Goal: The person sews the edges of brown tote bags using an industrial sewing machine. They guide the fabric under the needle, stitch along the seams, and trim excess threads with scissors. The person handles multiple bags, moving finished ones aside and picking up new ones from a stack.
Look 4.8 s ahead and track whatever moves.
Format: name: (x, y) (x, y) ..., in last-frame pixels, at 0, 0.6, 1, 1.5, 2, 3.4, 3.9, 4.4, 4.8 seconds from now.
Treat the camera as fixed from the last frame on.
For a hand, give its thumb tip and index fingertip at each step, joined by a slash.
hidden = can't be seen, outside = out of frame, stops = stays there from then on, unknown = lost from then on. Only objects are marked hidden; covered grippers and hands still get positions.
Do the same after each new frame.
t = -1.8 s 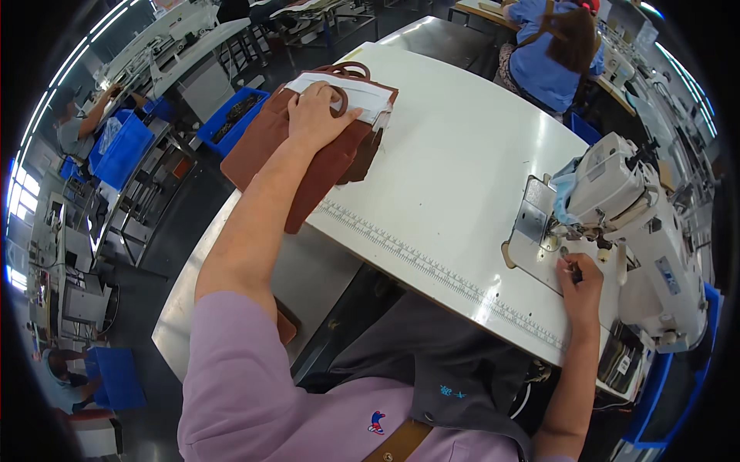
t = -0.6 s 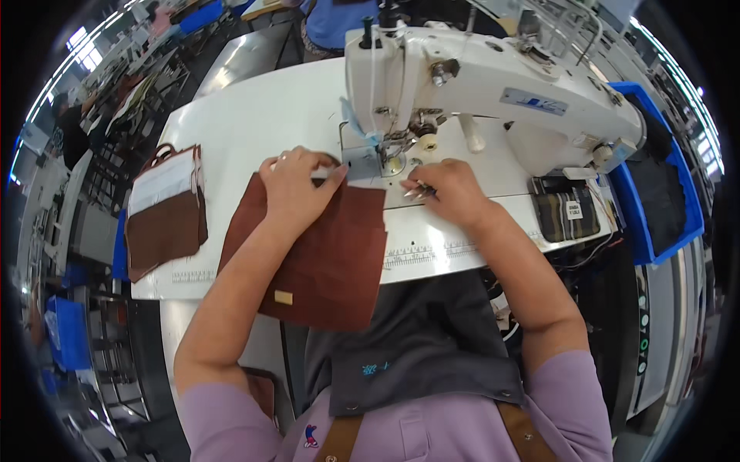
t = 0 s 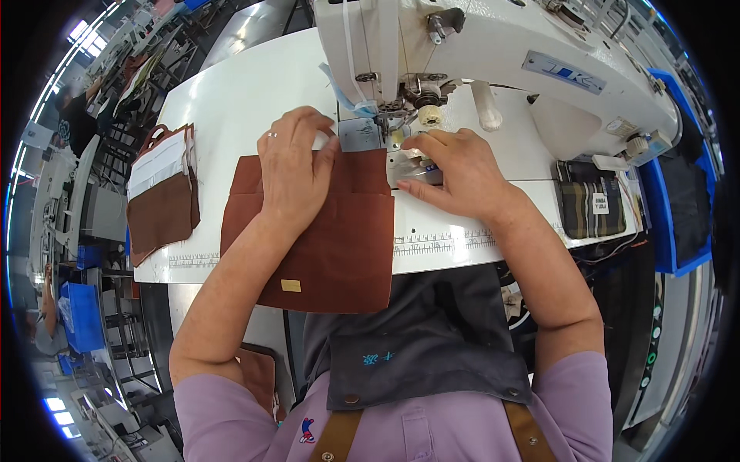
brown tote bag with gold label: (318, 229) (311, 217) (309, 218) (310, 218) (310, 218) (314, 189) (315, 190) (317, 197) (316, 197)
metal thread snips: (423, 169) (421, 172) (420, 165) (421, 165) (422, 165) (417, 147) (423, 144) (397, 152) (410, 148)
left hand: (336, 147)/(332, 128) (380, 193)/(368, 175) (373, 183)/(363, 175) (373, 182)/(366, 179) (373, 181)/(365, 170) (377, 169)/(374, 133) (377, 169)/(375, 135) (367, 170)/(370, 135) (365, 172)/(368, 138)
right hand: (409, 174)/(414, 153) (409, 174)/(410, 166) (418, 183)/(411, 173) (411, 176)/(418, 172) (421, 182)/(418, 175) (410, 153)/(416, 138) (407, 152)/(419, 138) (391, 157)/(389, 146) (387, 151)/(386, 144)

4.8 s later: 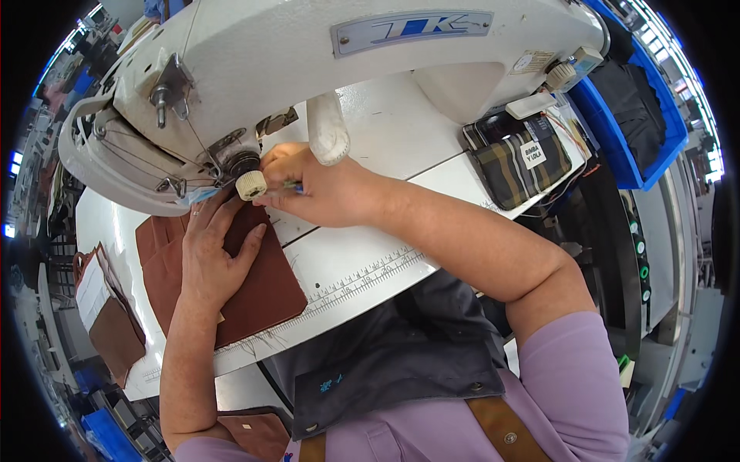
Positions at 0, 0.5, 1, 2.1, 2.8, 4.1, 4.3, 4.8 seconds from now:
brown tote bag with gold label: (225, 271) (226, 273) (221, 270) (216, 260) (225, 268) (221, 262) (223, 264) (222, 258)
metal thread snips: (287, 187) (281, 223) (300, 221) (292, 218) (277, 220) (280, 131) (279, 133) (273, 166)
left hand: (257, 229)/(244, 194) (255, 230)/(243, 191) (266, 227)/(250, 194) (260, 219)/(247, 187) (251, 223)/(241, 189) (245, 215)/(235, 188) (248, 221)/(239, 191) (245, 214)/(234, 187)
right hand: (263, 204)/(261, 194) (279, 215)/(268, 196) (292, 210)/(277, 199) (287, 205)/(280, 190) (283, 219)/(278, 196) (262, 138)/(267, 133) (262, 138)/(265, 133) (266, 176)/(272, 162)

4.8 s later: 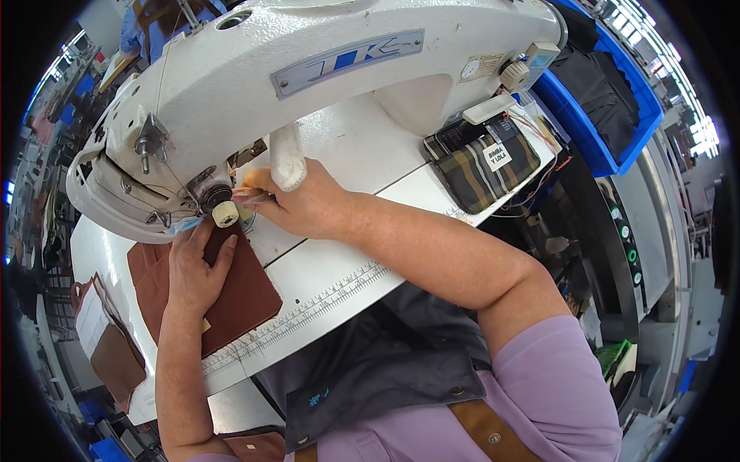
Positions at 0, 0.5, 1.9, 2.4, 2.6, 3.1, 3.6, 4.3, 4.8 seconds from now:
brown tote bag with gold label: (210, 283) (204, 288) (199, 284) (200, 283) (199, 282) (199, 281) (194, 275) (188, 267) (186, 270)
metal thread snips: (250, 194) (257, 211) hidden (272, 207) (272, 208) (269, 215) (283, 243) (264, 230) (271, 246)
left hand: (229, 240)/(217, 216) (249, 254)/(230, 244) (233, 245)/(233, 251) (238, 253)/(234, 238) (255, 268)/(245, 240) (259, 273)/(245, 241) (255, 264)/(241, 233) (247, 252)/(226, 221) (236, 289)/(242, 258)
right hand: (244, 204)/(249, 190) (259, 227)/(264, 197) (261, 229)/(263, 216) (280, 222)/(276, 219) (279, 223)/(274, 221) (275, 218)/(267, 207) (284, 235)/(256, 223) (267, 226)/(261, 214) (272, 242)/(258, 232)

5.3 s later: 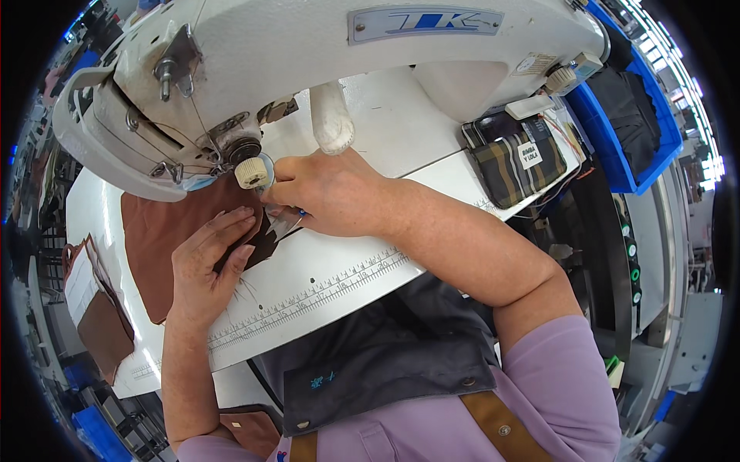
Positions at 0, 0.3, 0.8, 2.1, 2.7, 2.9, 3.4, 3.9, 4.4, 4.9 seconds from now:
metal thread snips: (289, 219) (291, 222) (316, 238) (294, 250) (295, 251) (295, 251) (294, 248) (285, 261) (308, 250) (315, 234)
left hand: (249, 249)/(250, 223) (260, 256)/(252, 222) (253, 244)/(256, 226) (259, 253)/(257, 245) (263, 257)/(260, 249) (267, 258)/(262, 244) (256, 255)/(254, 248) (260, 252)/(255, 250) (265, 248)/(262, 246) (268, 254)/(261, 248)
right hand: (288, 214)/(275, 202) (289, 214)/(283, 204) (302, 230)/(291, 224) (291, 242)/(282, 231) (291, 242)/(284, 235) (290, 239)/(286, 234) (284, 240)/(279, 231) (280, 236)/(280, 233) (292, 230)/(287, 225) (294, 225)/(274, 218)

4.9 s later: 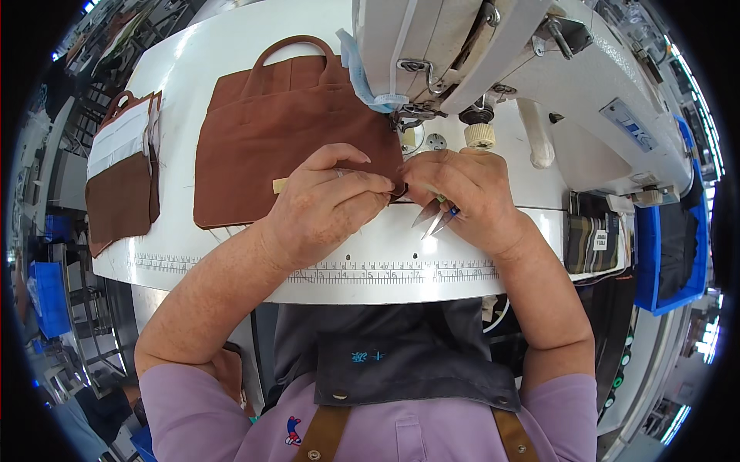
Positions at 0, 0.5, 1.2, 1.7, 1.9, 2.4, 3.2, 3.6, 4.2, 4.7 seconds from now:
brown tote bag with gold label: (295, 139) (296, 135) (296, 131) (294, 109) (290, 93) (285, 92) (274, 184) (286, 208) (297, 213) (309, 215)
metal thread snips: (437, 216) (430, 222) (423, 227) (423, 189) (418, 175) (422, 178) (415, 178) (412, 178) (412, 256) (409, 317)
left hand: (374, 210)/(376, 201) (366, 204)/(375, 198) (334, 207)/(383, 203) (341, 164)/(382, 160) (341, 139)/(380, 138) (333, 132)/(375, 127) (353, 189)/(377, 151) (379, 191)/(382, 142) (387, 185)/(375, 128) (355, 322)/(372, 286)
right hand: (415, 196)/(411, 181) (411, 203)/(406, 189) (400, 209)/(409, 202) (419, 181)/(405, 160) (415, 173)/(405, 144) (412, 171)/(406, 146) (416, 178)/(398, 144) (414, 172)/(402, 143) (410, 220)/(413, 213) (381, 321)/(376, 299)

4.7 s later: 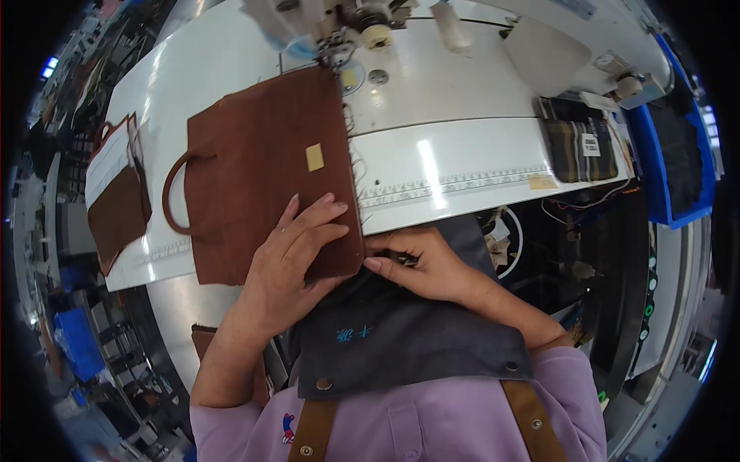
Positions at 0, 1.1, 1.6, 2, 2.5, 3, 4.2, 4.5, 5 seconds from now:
brown tote bag with gold label: (275, 176) (274, 180) (272, 184) (268, 179) (272, 177) (270, 162) (251, 81) (247, 80) (243, 72)
metal thread snips: (399, 258) (396, 254) (405, 289) (383, 309) (387, 302) (398, 275) (378, 137) (381, 132) (374, 121)
left hand: (343, 271)/(345, 227) (349, 272)/(351, 252) (342, 268)/(345, 253) (309, 242)/(313, 230) (310, 272)/(333, 232) (346, 201)/(356, 159) (312, 73)/(310, 64) (328, 125)/(334, 109) (324, 103)/(328, 89)
right hand: (370, 266)/(362, 245) (359, 265)/(363, 277) (382, 265)/(374, 246) (372, 263)/(365, 258) (375, 263)/(372, 258) (381, 240)/(377, 235) (359, 120)/(350, 108) (361, 121)/(350, 107) (359, 109)/(350, 90)

